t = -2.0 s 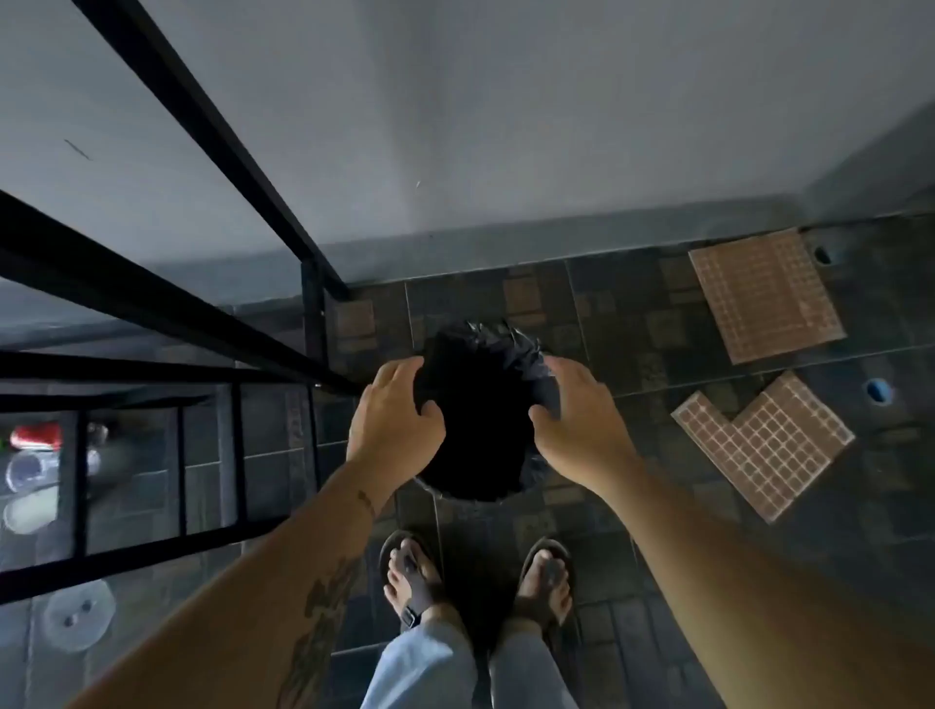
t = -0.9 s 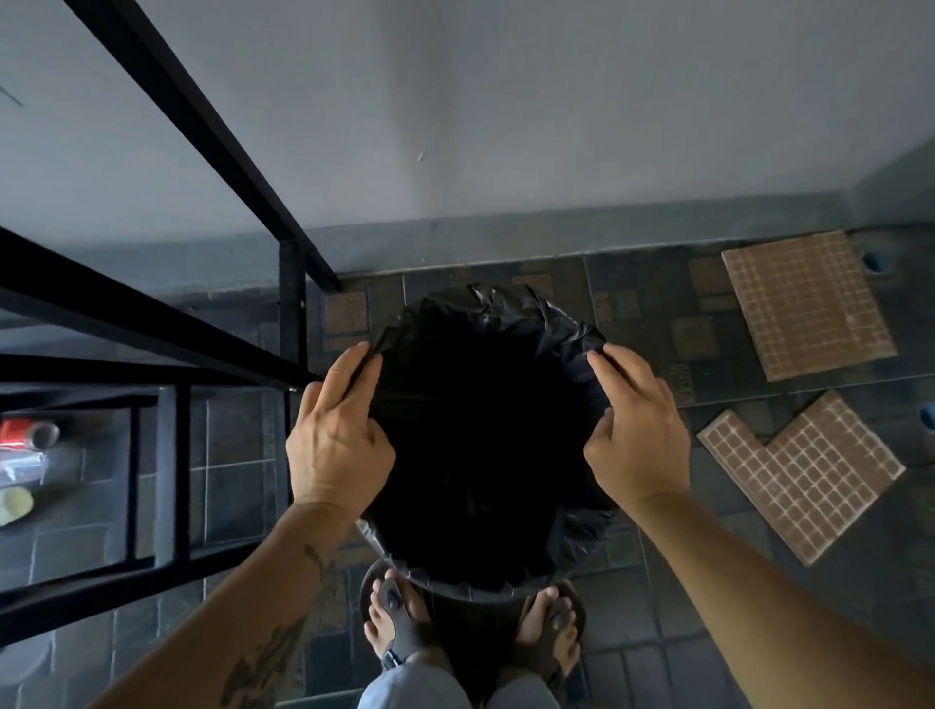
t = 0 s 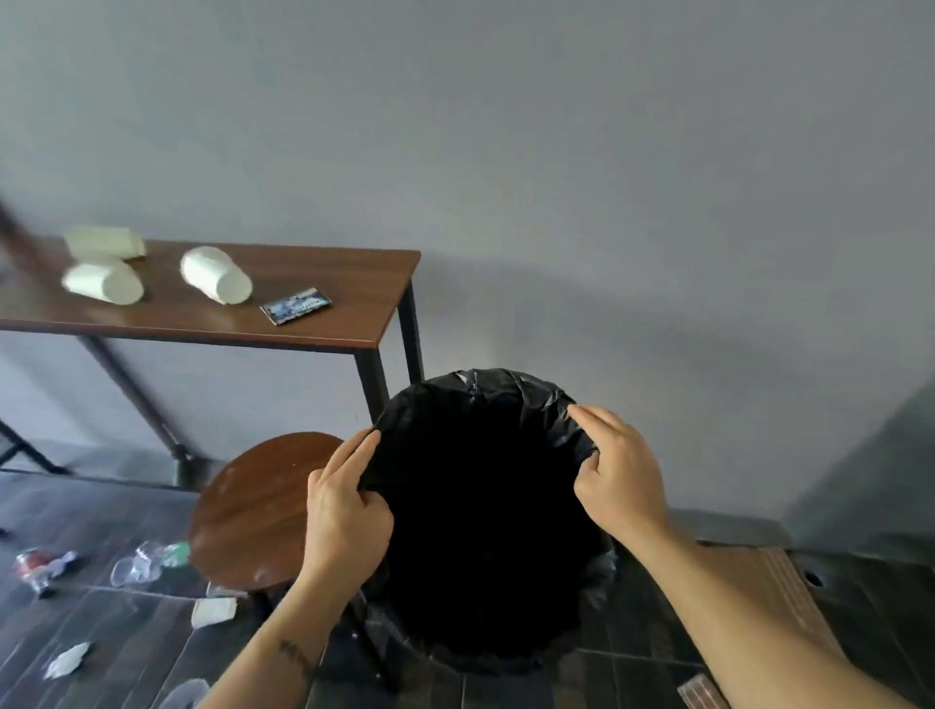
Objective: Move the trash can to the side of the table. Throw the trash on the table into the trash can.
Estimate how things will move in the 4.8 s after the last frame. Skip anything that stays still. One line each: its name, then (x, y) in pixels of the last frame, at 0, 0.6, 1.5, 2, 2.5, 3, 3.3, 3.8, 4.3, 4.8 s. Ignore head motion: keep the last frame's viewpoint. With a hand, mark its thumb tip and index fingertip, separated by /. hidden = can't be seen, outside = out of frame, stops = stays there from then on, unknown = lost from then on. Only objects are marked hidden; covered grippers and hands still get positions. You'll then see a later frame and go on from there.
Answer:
trash can with black liner: (485, 522) (153, 559) outside (36, 451) (34, 439) (27, 440) (34, 439) (40, 434) (36, 446) (48, 448)
white paper cup: (216, 275) (216, 275) (216, 275) (196, 273) (191, 263) (14, 432) (31, 465) stops
left hand: (358, 497)/(377, 430) outside outside outside outside outside outside outside outside outside
right hand: (603, 458)/(570, 405) (310, 416)/(268, 375) (85, 391)/(79, 358) (187, 306)/(189, 274) (193, 285)/(197, 250) (31, 433)/(23, 391) (77, 389)/(71, 350) (263, 324)/(290, 295) (256, 321)/(288, 294) (278, 302)/(291, 298)

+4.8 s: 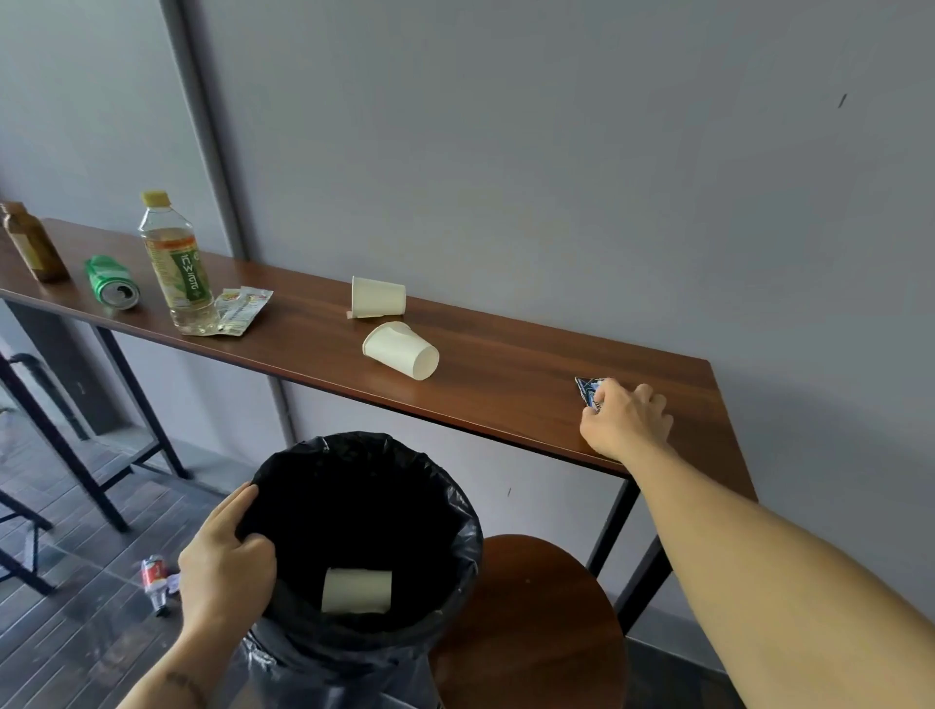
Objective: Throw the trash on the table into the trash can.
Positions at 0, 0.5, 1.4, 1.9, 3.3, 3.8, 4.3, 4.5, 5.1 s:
trash can with black liner: (359, 556) (336, 546) (243, 482) (243, 474) (233, 435) (214, 439) (133, 460) (88, 474) (109, 438)
blue and white sachet: (592, 392) (367, 468) (307, 516) (307, 516) (307, 516) (307, 516) (307, 516) hidden hidden
white paper cup: (400, 351) (400, 351) (416, 350) (322, 416) (248, 526) stops
white paper cup with tab: (378, 298) (378, 298) (378, 298) (378, 298) (363, 296) (268, 284) (101, 422) (99, 453) (99, 453)
left hand: (249, 550)/(256, 483) (235, 552)/(245, 480) (142, 473)/(165, 419) (158, 452)/(183, 405) (131, 434)/(137, 390) (111, 438)/(116, 392) (20, 459)/(38, 409) outside/(9, 414) outside
right hand: (592, 409)/(601, 404) (381, 500)/(379, 464) (392, 362)/(403, 328) (252, 423)/(261, 378) (372, 318)/(371, 276) (277, 310)/(280, 266) (112, 452)/(121, 397) (91, 455)/(109, 392) (157, 281)/(221, 245)

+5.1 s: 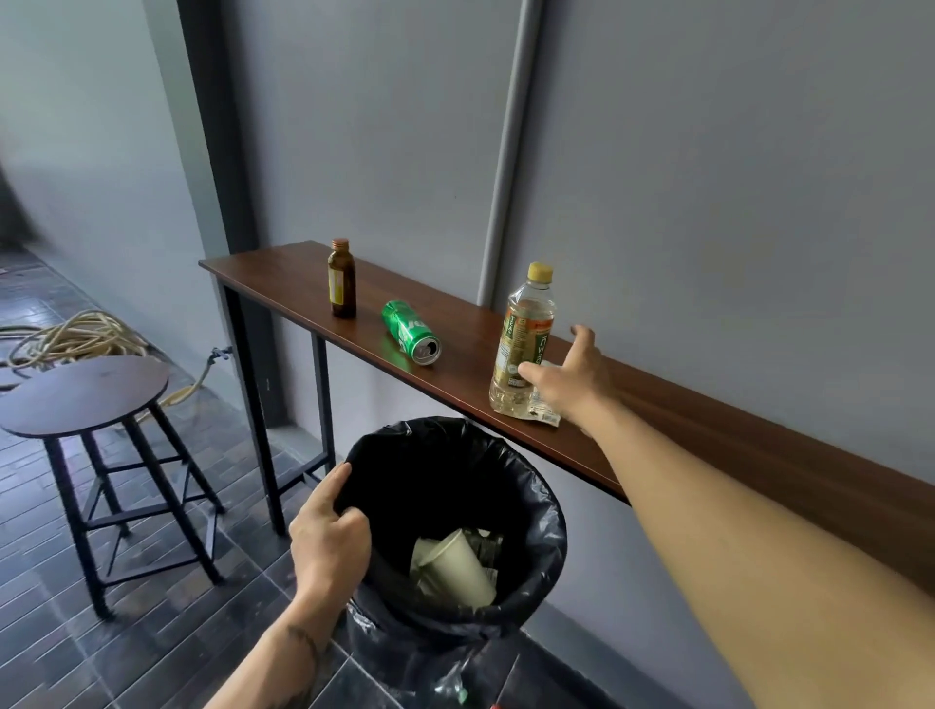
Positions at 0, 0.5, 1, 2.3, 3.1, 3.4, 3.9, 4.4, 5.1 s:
trash can with black liner: (450, 541) (467, 502) (468, 503) (508, 474) (326, 402) (276, 380) (239, 357) (207, 340) (170, 360)
tea bottle with yellow cap: (523, 342) (495, 333) (402, 496) (304, 506) stops
silver foil wrapper: (541, 408) (541, 408) (541, 408) (433, 480) hidden hidden hidden hidden hidden
green soda can: (411, 332) (411, 332) (411, 332) (411, 332) (401, 318) (356, 302) (238, 568) stops
small brown glass bottle: (340, 279) (340, 279) (340, 279) (340, 279) (340, 279) (340, 279) (340, 279) (340, 277) (267, 422)
left hand: (348, 524)/(350, 461) (360, 515)/(354, 458) (356, 511)/(351, 451) (383, 493)/(365, 438) (263, 433)/(258, 391) (235, 410)/(237, 373) (210, 395)/(210, 359) (181, 387)/(185, 352) (147, 405)/(153, 363)
right hand: (518, 364)/(574, 328) (474, 355)/(494, 331) (406, 520)/(419, 491) (472, 500)/(435, 477) (400, 339)/(420, 310) (370, 326)/(378, 306) (298, 338)/(307, 314) (318, 273)/(342, 267) (280, 404)/(293, 379)

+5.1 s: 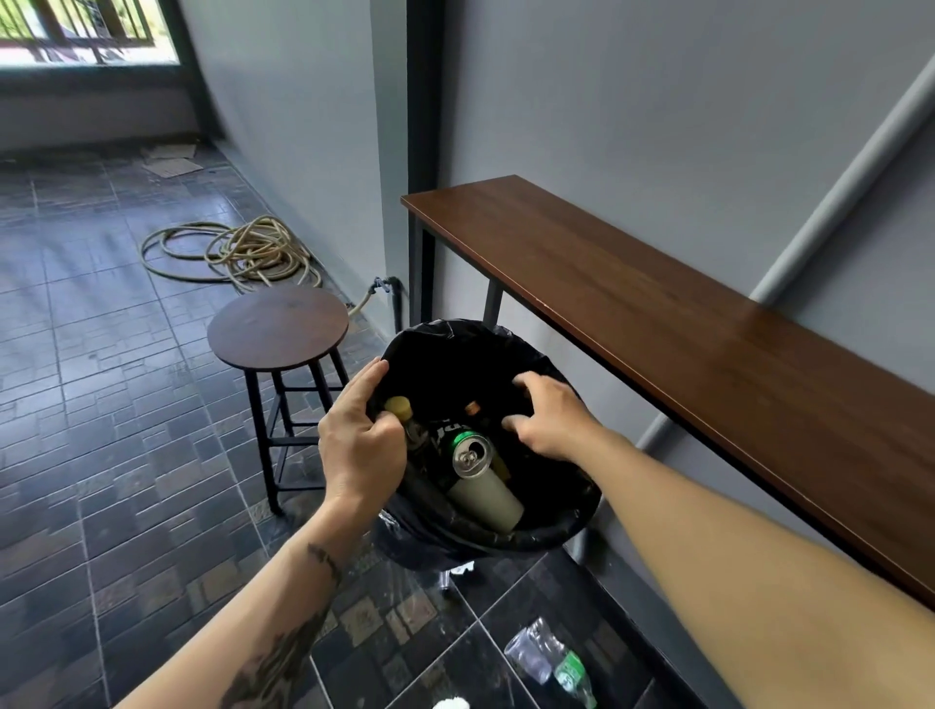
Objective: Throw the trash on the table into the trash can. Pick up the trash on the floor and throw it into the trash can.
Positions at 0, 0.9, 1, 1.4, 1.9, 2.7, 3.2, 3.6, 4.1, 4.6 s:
trash can with black liner: (482, 441) (454, 630) (456, 648) (449, 636) (409, 605) (365, 613) stops
left hand: (384, 423)/(385, 360) outside/(319, 610) outside/(315, 631) (324, 684)/(308, 610) (335, 639)/(334, 607) (308, 648)/(309, 614) (331, 644)/(330, 615) (435, 629)/(449, 618) (464, 706)/(474, 683) outside/(476, 706)
right hand: (505, 418)/(515, 381) (614, 630)/(603, 561) (618, 652)/(604, 584) (594, 662)/(579, 620) (495, 617)/(494, 577) (425, 627)/(425, 595) (426, 627)/(428, 594) (500, 632)/(500, 597) outside/(549, 680) outside

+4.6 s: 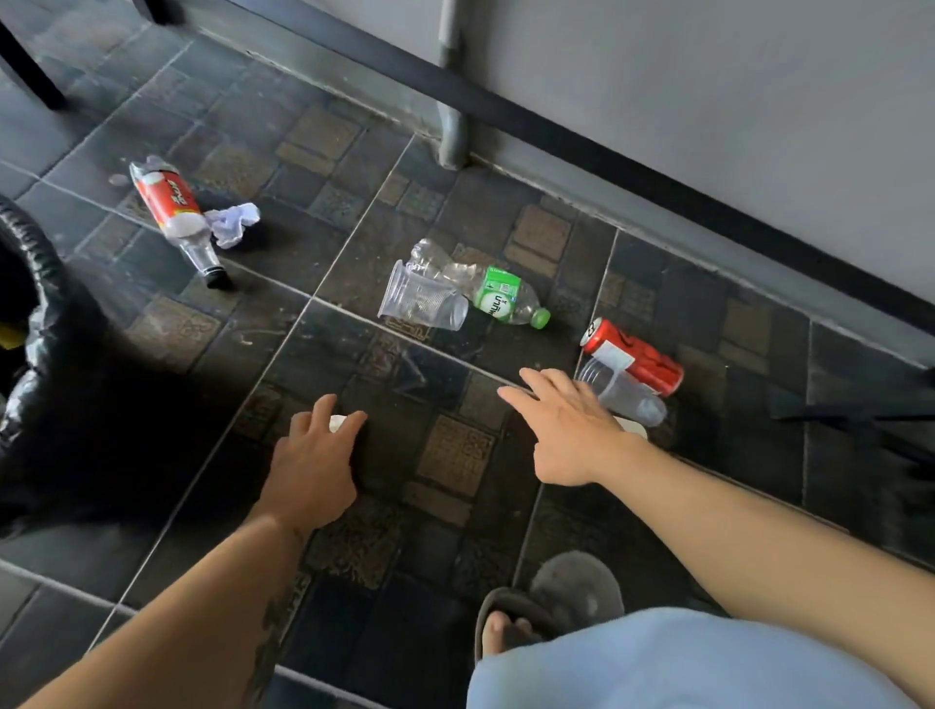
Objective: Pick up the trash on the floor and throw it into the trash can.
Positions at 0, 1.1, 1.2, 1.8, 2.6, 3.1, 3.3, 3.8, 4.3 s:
crumpled white tissue: (339, 424) hidden hidden hidden hidden outside stops
white paper cup: (628, 430) (620, 395) (626, 414) (591, 412) outside outside outside stops
clear plastic cup: (424, 300) (439, 304) (436, 308) (423, 351) outside outside outside stops
clear plastic cup: (622, 393) (622, 393) (603, 379) (596, 382) outside outside outside stops
water bottle with green label: (482, 287) (482, 287) (482, 287) (482, 287) (482, 287) (482, 287) (482, 287) (482, 287) (453, 276)
left hand: (344, 472)/(358, 413) (415, 307)/(437, 255) (411, 310)/(436, 259) (397, 369)/(398, 327) outside outside outside (132, 215)/(173, 180) (258, 280)/(268, 272)
right hand: (545, 452)/(504, 382) (602, 412)/(618, 340) (615, 423)/(620, 348) (593, 426)/(597, 381) outside outside outside (379, 302)/(376, 259) (444, 287)/(440, 237)

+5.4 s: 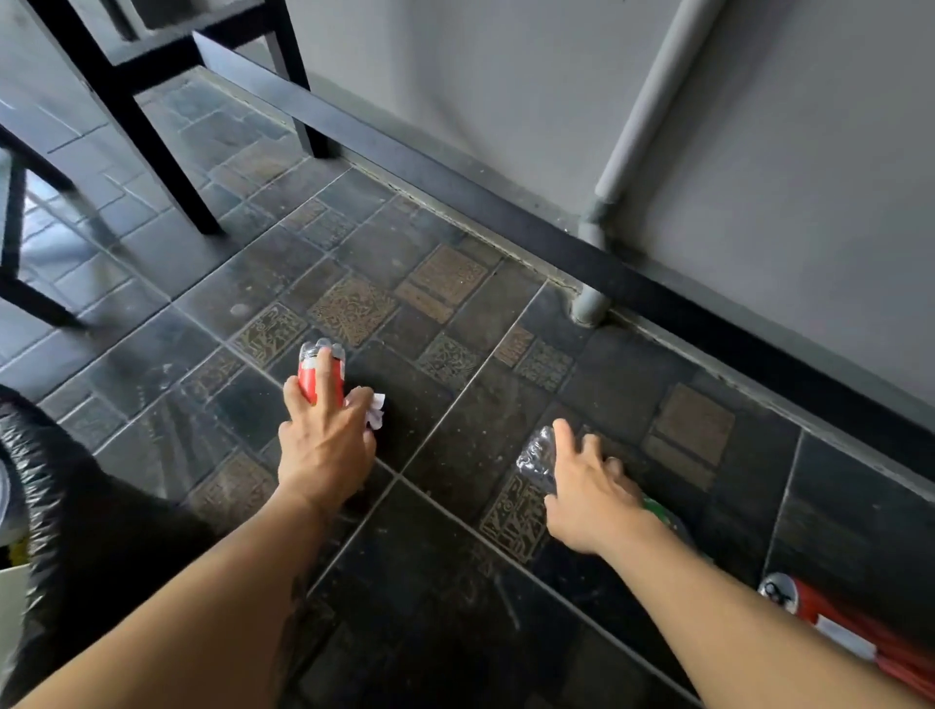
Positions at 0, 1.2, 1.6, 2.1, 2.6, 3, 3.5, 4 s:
cola bottle with red label: (321, 374) (605, 511) (580, 495) (495, 415) outside outside outside outside
crumpled pale purple paper: (374, 411) (643, 583) (616, 571) (533, 503) outside hidden hidden hidden
water bottle with green label: (596, 488) (876, 643) (847, 655) (744, 563) outside hidden outside outside
left hand: (366, 431)/(365, 409) (637, 598)/(652, 573) (607, 588)/(622, 563) (526, 525)/(544, 485) outside unknown
right hand: (557, 500)/(558, 419) (823, 673)/(802, 563) (792, 690)/(780, 565) (709, 618)/(686, 496) outside unknown

